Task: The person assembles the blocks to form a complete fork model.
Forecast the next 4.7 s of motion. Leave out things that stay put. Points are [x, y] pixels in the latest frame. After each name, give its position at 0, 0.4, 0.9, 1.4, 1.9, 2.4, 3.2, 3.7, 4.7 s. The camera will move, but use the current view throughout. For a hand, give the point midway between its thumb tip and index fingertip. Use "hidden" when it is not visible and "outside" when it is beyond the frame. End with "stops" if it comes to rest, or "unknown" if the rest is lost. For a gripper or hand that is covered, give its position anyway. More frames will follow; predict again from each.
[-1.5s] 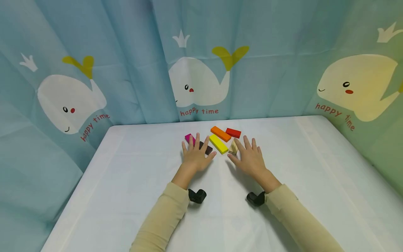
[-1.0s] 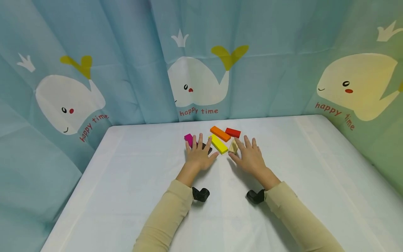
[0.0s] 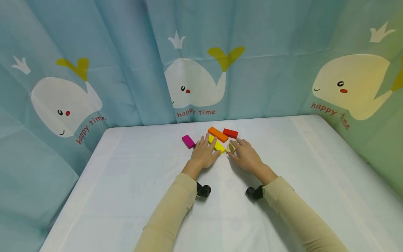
yellow block: [217, 144] [217, 144] [217, 145] [217, 146] [218, 148] [218, 150] [219, 153] [218, 154] [219, 156]
natural wood block: [231, 147] [231, 147] [231, 147] [232, 149] [232, 153] [233, 155] [232, 159] [232, 161] [233, 164]
left hand: [226, 144] [226, 144] [225, 145] [226, 147] [226, 148] [226, 150] [227, 153] [227, 154] [227, 157]
right hand: [238, 149] [238, 152] [238, 153] [240, 155] [240, 159] [241, 161] [241, 165] [240, 166] [240, 170]

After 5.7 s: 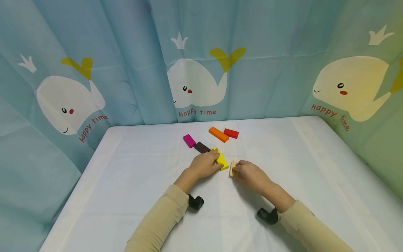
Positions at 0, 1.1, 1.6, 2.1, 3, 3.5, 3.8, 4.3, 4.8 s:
yellow block: [220, 159] [220, 163] [220, 165] [220, 167] stops
natural wood block: [234, 169] [233, 177] [233, 181] [232, 185] [228, 193] [225, 195] [223, 194] stops
left hand: [229, 160] [229, 165] [229, 166] [229, 169] unknown
right hand: [242, 175] [242, 183] [242, 187] [241, 191] [236, 201] [233, 202] [232, 201] stops

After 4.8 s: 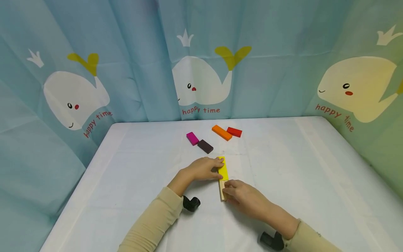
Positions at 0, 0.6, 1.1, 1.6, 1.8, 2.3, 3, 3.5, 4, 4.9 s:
right hand: [234, 197] [232, 195] [232, 189] [236, 180] [237, 175] [236, 166] [235, 159] [237, 154] [237, 151] [237, 143]

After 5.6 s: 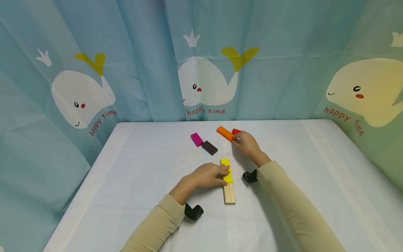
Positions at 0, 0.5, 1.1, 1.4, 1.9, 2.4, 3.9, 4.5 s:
orange block: [227, 134] [227, 134] [227, 136] [227, 136] [228, 140] [229, 142] [231, 148] [231, 151]
right hand: [241, 141] [240, 141] [241, 143] [241, 143] [243, 147] [244, 149] [247, 153] [248, 155]

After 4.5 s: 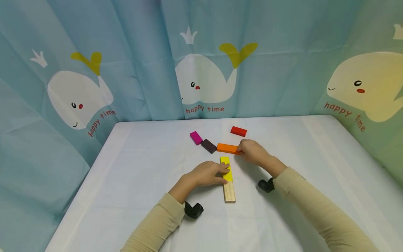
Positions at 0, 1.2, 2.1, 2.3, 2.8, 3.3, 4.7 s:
right hand: [247, 153] [243, 154] [242, 156] [242, 157] [242, 157] [242, 158] [247, 136]

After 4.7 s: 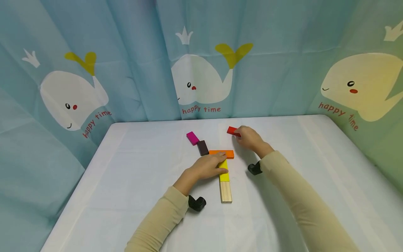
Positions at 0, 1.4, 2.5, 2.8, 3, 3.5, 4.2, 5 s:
right hand: [244, 136] [246, 136] [247, 140] [248, 141] [248, 141] [251, 141] [245, 141] [241, 142]

